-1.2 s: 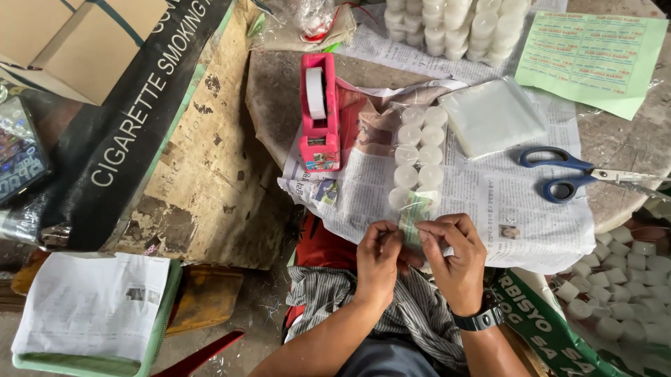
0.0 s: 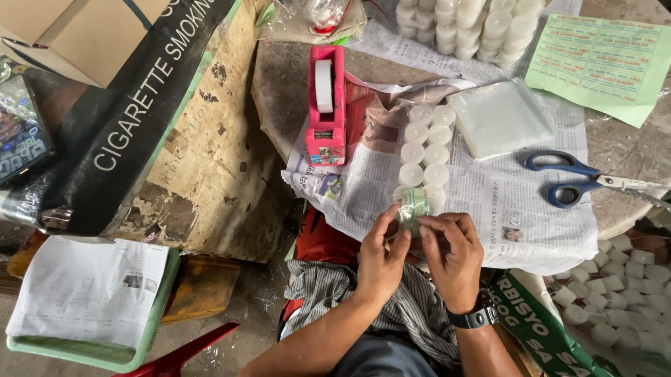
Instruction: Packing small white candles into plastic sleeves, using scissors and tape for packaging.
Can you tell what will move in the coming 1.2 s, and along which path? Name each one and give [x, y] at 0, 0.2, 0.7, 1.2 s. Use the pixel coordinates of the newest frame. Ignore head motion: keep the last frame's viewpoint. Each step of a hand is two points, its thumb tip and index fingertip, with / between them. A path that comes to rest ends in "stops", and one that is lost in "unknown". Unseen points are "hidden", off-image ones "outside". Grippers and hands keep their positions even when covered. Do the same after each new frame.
left hand: [407, 232]/[400, 207] [407, 247]/[398, 216] [404, 242]/[408, 217] [411, 248]/[410, 230]

